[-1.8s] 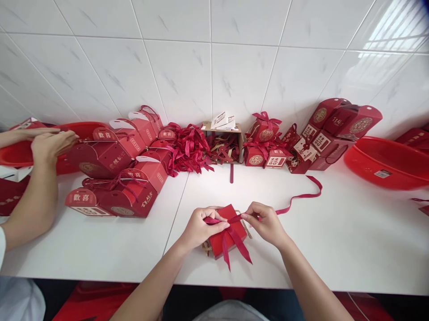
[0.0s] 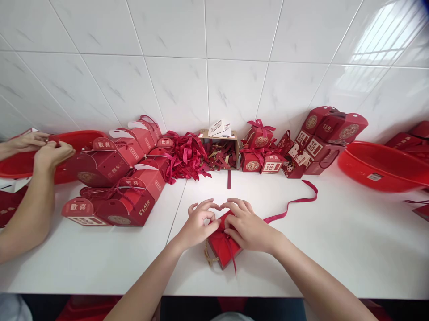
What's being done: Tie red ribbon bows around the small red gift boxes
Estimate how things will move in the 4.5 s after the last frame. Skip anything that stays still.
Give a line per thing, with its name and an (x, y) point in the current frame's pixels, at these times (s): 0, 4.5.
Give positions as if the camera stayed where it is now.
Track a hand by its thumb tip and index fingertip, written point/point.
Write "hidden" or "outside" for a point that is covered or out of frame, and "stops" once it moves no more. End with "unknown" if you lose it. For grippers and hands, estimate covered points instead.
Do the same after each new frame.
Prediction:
small red gift box with bow: (225, 243) (274, 140)
left hand: (217, 221)/(213, 232) (138, 215)/(123, 211)
right hand: (227, 228)/(227, 230) (265, 230)/(264, 237)

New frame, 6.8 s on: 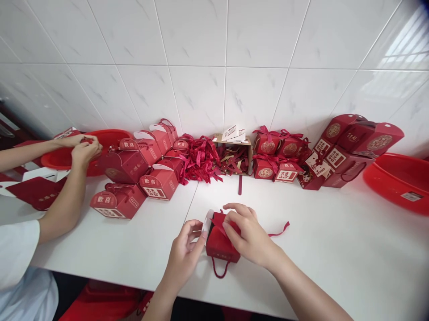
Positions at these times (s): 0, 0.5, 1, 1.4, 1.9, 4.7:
small red gift box: (223, 240) (223, 241) (226, 238) (225, 240) (232, 245) (232, 245)
red satin ribbon: (258, 234) (247, 233) (222, 227) (229, 228) (230, 234) (233, 233)
left hand: (206, 230)/(204, 227) (203, 223)/(206, 223) (178, 228)/(178, 229) (215, 224)/(213, 230) (209, 230)/(197, 243) (203, 203)/(204, 204)
right hand: (227, 224)/(226, 231) (218, 226)/(217, 234) (252, 222)/(247, 218) (246, 231)/(250, 248) (255, 224)/(266, 240) unknown

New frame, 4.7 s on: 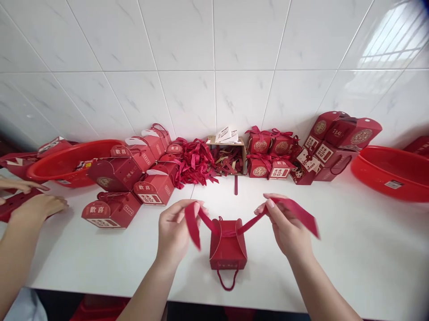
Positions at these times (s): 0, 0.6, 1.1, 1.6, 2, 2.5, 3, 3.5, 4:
small red gift box: (228, 243) (228, 243) (228, 243) (228, 243) (228, 243) (235, 242) (237, 241) (237, 242) (239, 239)
red satin ribbon: (229, 232) (231, 232) (232, 206) (231, 212) (233, 232) (235, 238) (236, 238) (237, 237) (240, 229)
left hand: (198, 205)/(200, 206) (214, 191)/(221, 200) (237, 207)/(239, 212) (224, 207)/(232, 219) (177, 238)/(175, 235) (219, 238)/(215, 231) (227, 238)/(215, 247) (227, 240)/(221, 228) (231, 224)/(229, 212)

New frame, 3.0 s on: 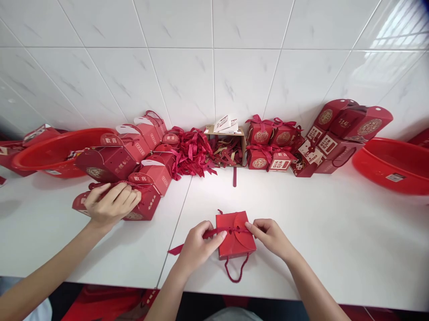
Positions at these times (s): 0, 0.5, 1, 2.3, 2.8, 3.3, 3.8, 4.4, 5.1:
small red gift box: (235, 235) (235, 238) (238, 235) (232, 245) (235, 237) (233, 237) (234, 242) (230, 243) (229, 246)
red satin ribbon: (233, 230) (234, 230) (238, 222) (239, 224) (235, 222) (233, 224) (234, 220) (236, 231) (234, 238)
left hand: (224, 231)/(212, 239) (225, 233)/(219, 221) (229, 217)/(227, 205) (249, 217)/(252, 234) (231, 227)/(229, 230) (225, 227)/(227, 232) (229, 221)/(228, 217) (231, 228)/(234, 230) (228, 230)/(229, 235)
right hand: (246, 223)/(261, 236) (267, 221)/(278, 239) (257, 226)/(252, 227) (235, 231)/(234, 240) (237, 223)/(240, 235) (238, 226)/(232, 226) (237, 224)/(230, 230) (246, 231)/(240, 231) (241, 229)/(227, 229)

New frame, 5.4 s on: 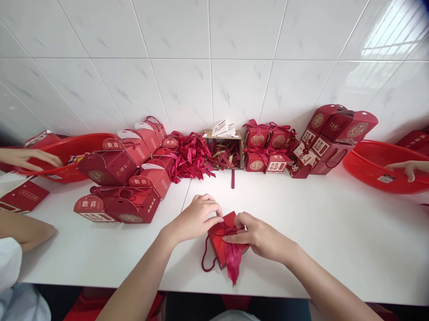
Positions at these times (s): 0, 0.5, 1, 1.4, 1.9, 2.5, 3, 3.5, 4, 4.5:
small red gift box: (227, 240) (227, 239) (227, 240) (228, 240) (231, 241) (232, 240) (232, 240) (232, 241) (229, 230) (260, 190)
red satin ribbon: (232, 244) (233, 243) (233, 239) (234, 236) (234, 236) (234, 236) (234, 235) (234, 234) (232, 222) (261, 180)
left hand: (222, 219)/(222, 224) (225, 228)/(223, 229) (228, 222)/(222, 235) (228, 229)/(223, 231) (234, 226)/(233, 232) (233, 233)/(228, 232) (233, 233)/(230, 236) (232, 235)/(229, 237) (229, 221)/(223, 215) (206, 241)/(205, 230)
right hand: (237, 238)/(221, 240) (237, 240)/(222, 242) (237, 241)/(223, 244) (241, 236)/(227, 240) (244, 224)/(236, 220) (245, 229)/(242, 215) (244, 224)/(245, 230) (249, 223)/(250, 228) (248, 249)/(254, 210) (259, 201)/(277, 178)

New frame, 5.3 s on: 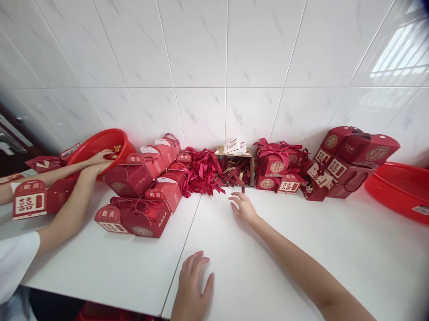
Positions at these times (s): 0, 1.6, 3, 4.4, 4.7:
small red gift box: (147, 218) (199, 242) (242, 263) (241, 266) (243, 269)
red satin ribbon: hidden hidden (342, 309) (309, 320) outside
left hand: (208, 274)/(210, 264) (193, 261)/(188, 231) (236, 279)/(243, 276) (237, 243)/(244, 249) (238, 240)/(245, 245)

